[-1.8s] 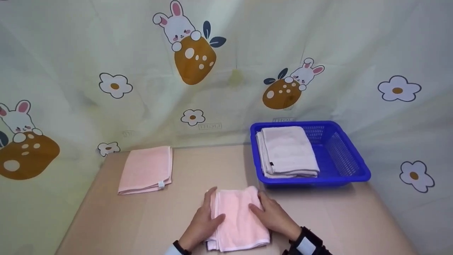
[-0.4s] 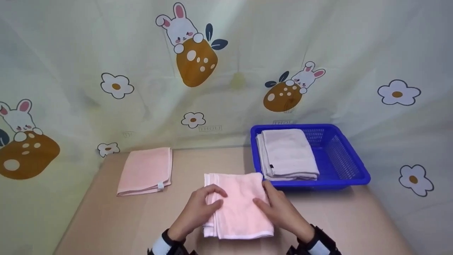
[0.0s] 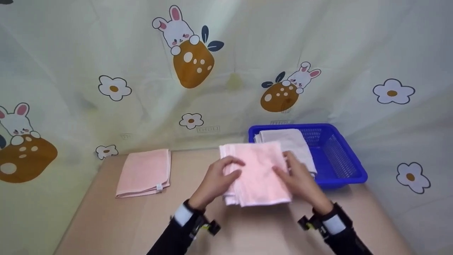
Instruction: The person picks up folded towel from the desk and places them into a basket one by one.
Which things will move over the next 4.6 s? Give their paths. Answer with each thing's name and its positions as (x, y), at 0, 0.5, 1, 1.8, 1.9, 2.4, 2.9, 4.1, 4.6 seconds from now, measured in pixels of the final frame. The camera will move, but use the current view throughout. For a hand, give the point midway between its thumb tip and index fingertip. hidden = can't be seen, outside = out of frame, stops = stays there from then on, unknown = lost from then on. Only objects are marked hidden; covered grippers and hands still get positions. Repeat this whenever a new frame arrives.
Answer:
folded pink towel: (256, 174) (285, 147) stops
folded pink towel with white tag: (145, 172) (145, 172) (145, 172) (145, 172) (145, 172) (145, 172) (145, 172) (146, 171) (163, 169)
left hand: (240, 170) (268, 148) (268, 153) (267, 155) (267, 156) (267, 154) (260, 153) (127, 174) (150, 173)
right hand: (273, 164) (303, 137) (301, 147) (299, 149) (299, 150) (300, 149) (307, 150) (325, 176) (325, 176)

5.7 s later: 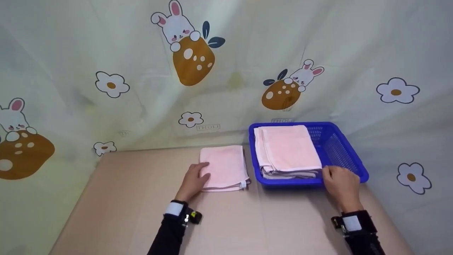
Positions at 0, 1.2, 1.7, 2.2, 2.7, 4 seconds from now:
folded pink towel with white tag: (224, 168) (223, 176) (227, 201) (230, 211) stops
left hand: (207, 171) (205, 182) (210, 210) (212, 224) (211, 225) (211, 221)
right hand: (326, 175) (326, 175) (326, 176) (324, 169) (254, 212) (246, 214)

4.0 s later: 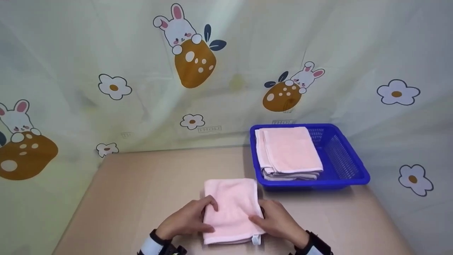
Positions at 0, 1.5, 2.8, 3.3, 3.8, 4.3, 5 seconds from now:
folded pink towel with white tag: (231, 211) (291, 142) (288, 150) stops
left hand: (212, 223) (266, 145) (271, 154) stops
right hand: (248, 216) (315, 140) (307, 157) stops

